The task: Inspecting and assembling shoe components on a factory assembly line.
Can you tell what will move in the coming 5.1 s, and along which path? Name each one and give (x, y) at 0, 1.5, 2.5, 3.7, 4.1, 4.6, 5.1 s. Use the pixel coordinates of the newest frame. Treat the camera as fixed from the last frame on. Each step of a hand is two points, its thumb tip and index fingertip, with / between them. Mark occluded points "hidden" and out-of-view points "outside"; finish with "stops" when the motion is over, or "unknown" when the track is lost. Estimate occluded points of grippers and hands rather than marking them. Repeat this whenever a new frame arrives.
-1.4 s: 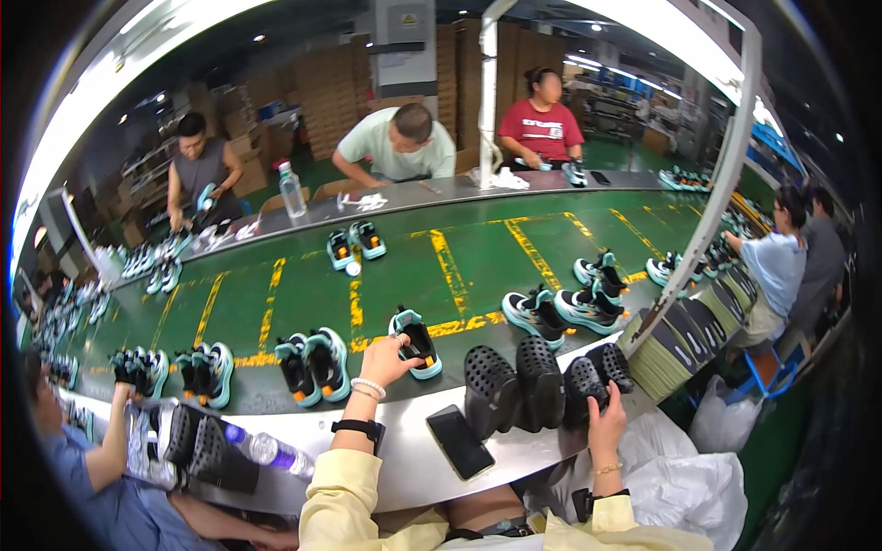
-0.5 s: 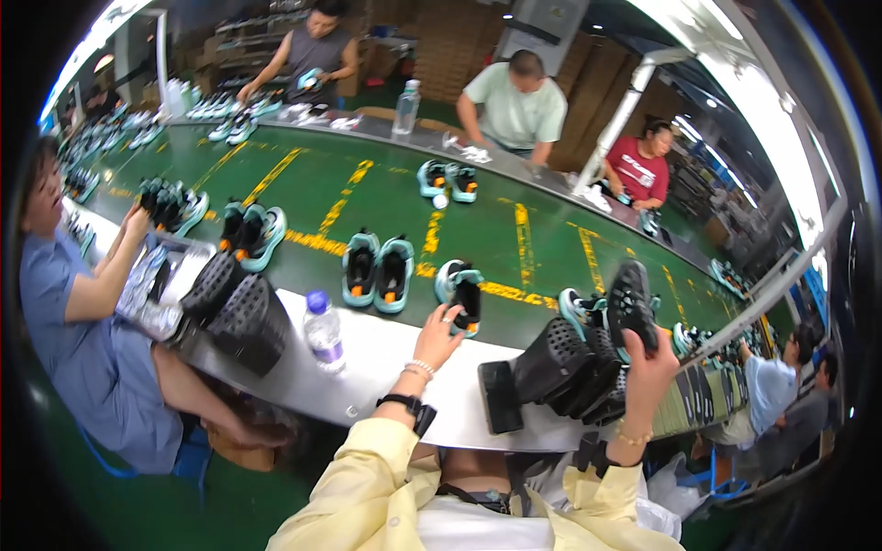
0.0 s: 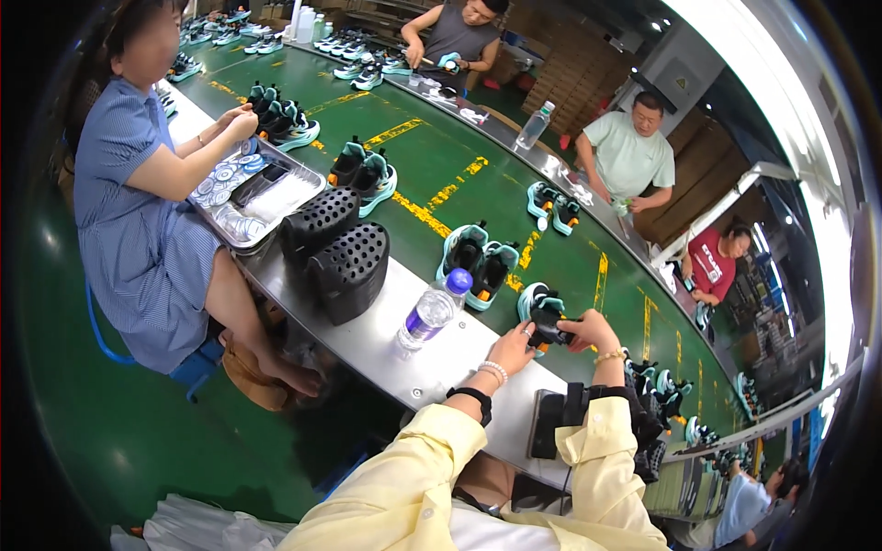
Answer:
teal and black sneaker: (542, 313) (550, 310) (586, 333) (608, 350) (618, 354) (610, 349) (594, 338)
teal and black sneaker: (631, 372) (631, 372) (631, 372) (631, 372) (631, 372) (619, 363) (603, 361)
left hand: (532, 350)/(535, 326) (520, 343)/(521, 326) (553, 352)/(567, 342) (586, 367)/(595, 362) (613, 375)/(622, 372) (600, 380)/(607, 372) (589, 385)/(589, 370)
right hand: (562, 323)/(574, 337) (540, 347)/(538, 356) (649, 472)/(665, 471) (648, 475)/(665, 475) stops

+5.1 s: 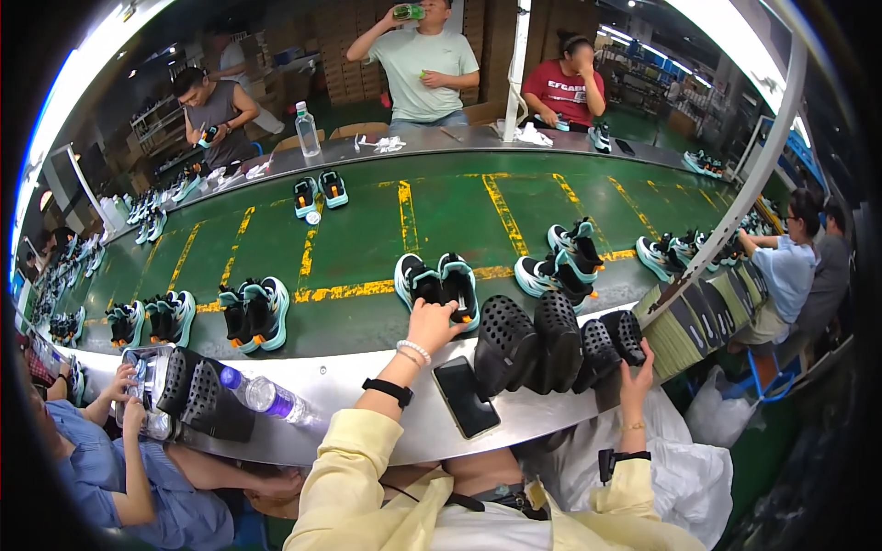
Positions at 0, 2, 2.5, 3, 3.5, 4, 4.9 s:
teal and black sneaker: (418, 284) (351, 308) (353, 305) (337, 300) stops
teal and black sneaker: (459, 289) (400, 293) (394, 295) (386, 286) (369, 295) stops
teal and black sneaker: (551, 278) (551, 278) (551, 278) (551, 278) (551, 278) (530, 274) (440, 297)
black perforated shoe insert: (597, 346) (597, 346) (597, 346) (597, 346) (614, 346) (617, 340) (619, 335)
left hand: (463, 324)/(453, 308) (400, 333)/(395, 325) (398, 339)/(393, 323) (423, 321)/(425, 293) (502, 314)/(522, 293) (522, 309)/(538, 281) (435, 319)/(428, 289)
right hand: (623, 360)/(644, 342) (401, 303)/(403, 302) (390, 301)/(393, 299) (640, 325)/(640, 315) (615, 360)/(624, 352) (620, 356)/(628, 349) (618, 349)/(638, 347)

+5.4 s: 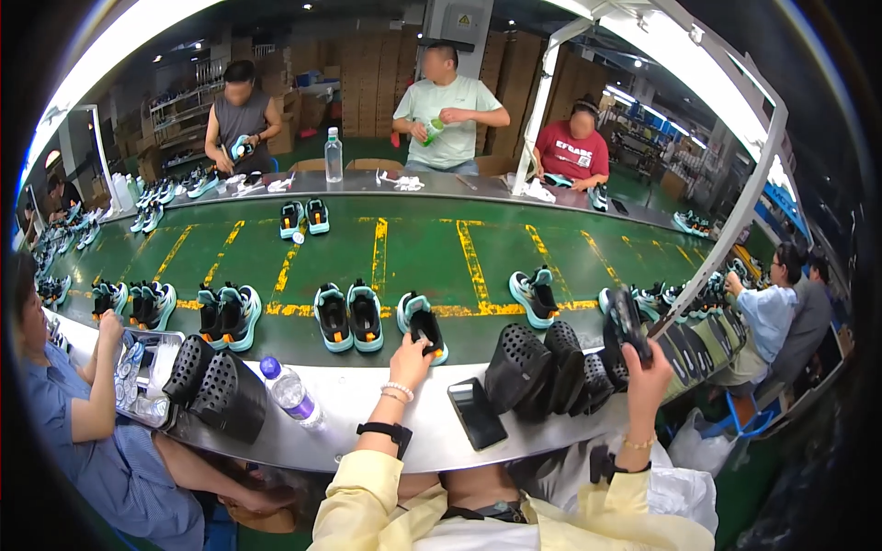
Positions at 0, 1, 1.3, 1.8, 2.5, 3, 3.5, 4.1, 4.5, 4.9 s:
teal and black sneaker: (422, 326) (414, 320) (415, 319) (416, 321) (442, 310) (477, 291) (481, 289) (440, 308) (418, 318) (408, 321)
teal and black sneaker: (533, 296) (533, 296) (533, 296) (533, 296) (533, 296) (533, 296) (533, 296) (485, 315) (461, 326) (452, 319)
black perforated shoe insert: (615, 368) (615, 368) (615, 368) (615, 368) (615, 368) (615, 368) (631, 362) (636, 359) (676, 335) hidden
left hand: (435, 354)/(428, 346) (421, 356)/(417, 344) (421, 355)/(417, 341) (421, 355)/(417, 344) (461, 324)/(471, 293) (497, 312)/(517, 298) (504, 312)/(520, 292) (476, 335)/(465, 322) (453, 352)/(449, 337) (446, 353)/(438, 341)
right hand: (624, 346)/(635, 343) (413, 326)/(425, 326) (418, 323)/(424, 327) (410, 325)/(422, 330) (648, 383)/(642, 386) (654, 385)/(664, 377) (623, 387)/(643, 372) (630, 383)/(651, 371) (660, 348)/(673, 337) (450, 338)/(462, 332)

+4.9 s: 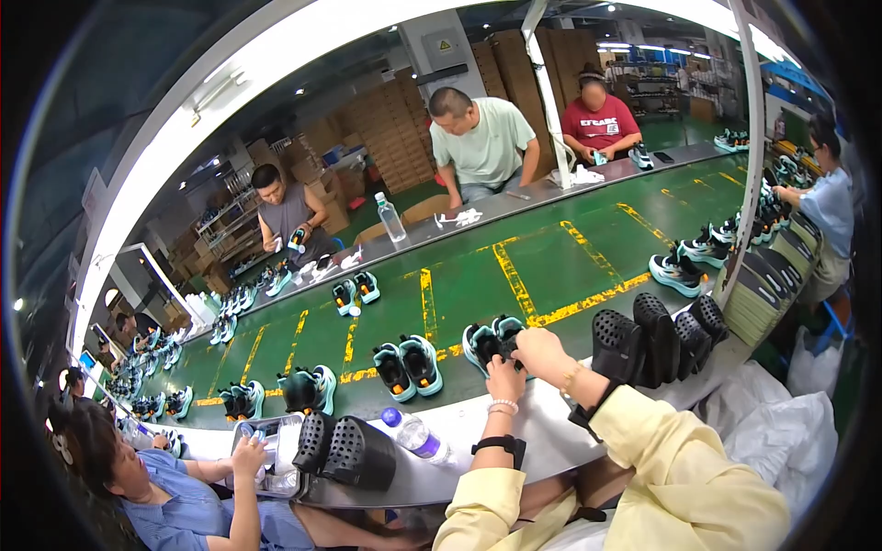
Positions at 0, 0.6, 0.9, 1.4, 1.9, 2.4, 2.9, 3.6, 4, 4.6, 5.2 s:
left hand: (526, 368)/(516, 359) (524, 370)/(515, 360) (521, 373)/(512, 362) (511, 369)/(502, 352) (530, 411)/(529, 404) (546, 409)/(542, 399) (549, 406)/(543, 396) (569, 407)/(565, 409) (574, 407)/(571, 411) stops
right hand: (515, 356)/(526, 347) (513, 344)/(516, 345) (511, 341)/(511, 343) (529, 378)/(530, 368) (545, 422)/(538, 407) (558, 422)/(552, 404) (559, 416)/(552, 403) (565, 415)/(562, 406) (570, 415)/(565, 406) (576, 415)/(572, 401) (577, 415)/(574, 401)

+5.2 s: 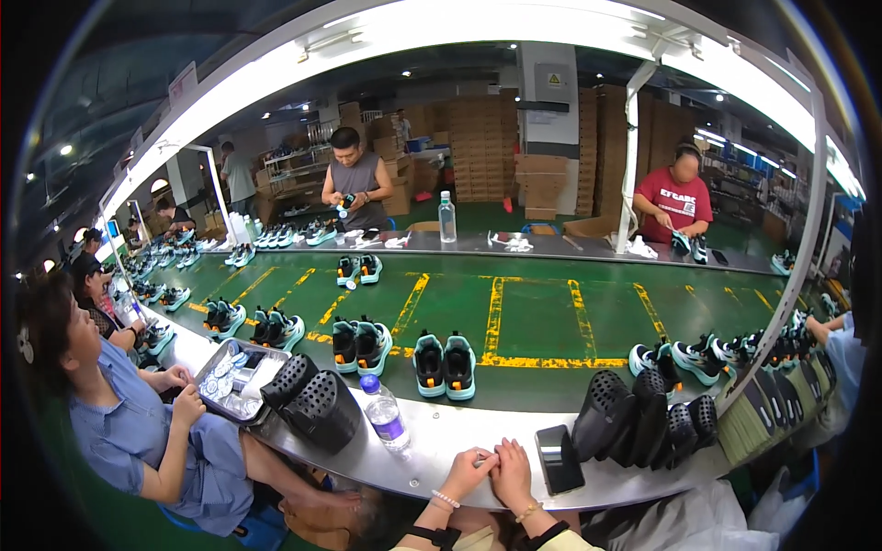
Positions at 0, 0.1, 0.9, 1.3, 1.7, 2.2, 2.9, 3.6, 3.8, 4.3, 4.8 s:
left hand: (495, 458)/(494, 459) (494, 458)/(493, 458) (499, 458)/(500, 459) (497, 455)/(504, 459) (498, 453)/(507, 457) (506, 454)/(511, 455) (514, 455)/(516, 455) (520, 456)/(521, 456) (521, 456)/(522, 456) (527, 456)/(527, 454) (533, 459)/(533, 457)
right hand: (493, 463)/(497, 449) (494, 463)/(498, 449) (500, 463)/(504, 450) (502, 462)/(508, 450) (509, 461)/(512, 450) (522, 458)/(526, 455) (526, 458)/(532, 454) (531, 458)/(538, 454) stops

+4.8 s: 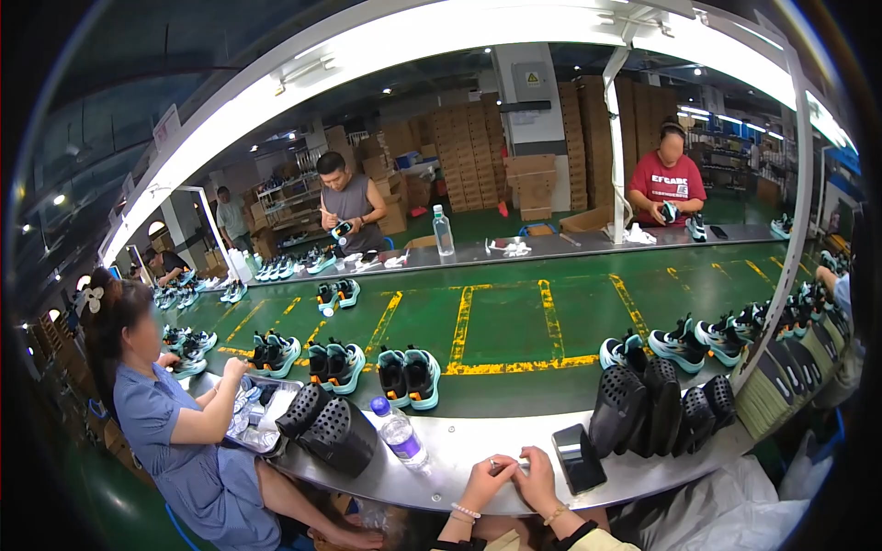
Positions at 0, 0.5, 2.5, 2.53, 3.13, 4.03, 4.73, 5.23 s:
left hand: (514, 467)/(515, 464) (517, 467)/(519, 465) (524, 460)/(527, 461) (524, 460)/(528, 461) (529, 457)/(533, 458) (539, 457)/(542, 457) stops
right hand: (514, 468)/(524, 458) (519, 468)/(527, 456) (529, 464)/(537, 457) (530, 464)/(537, 457) (540, 463)/(544, 459) (551, 460)/(555, 457) stops

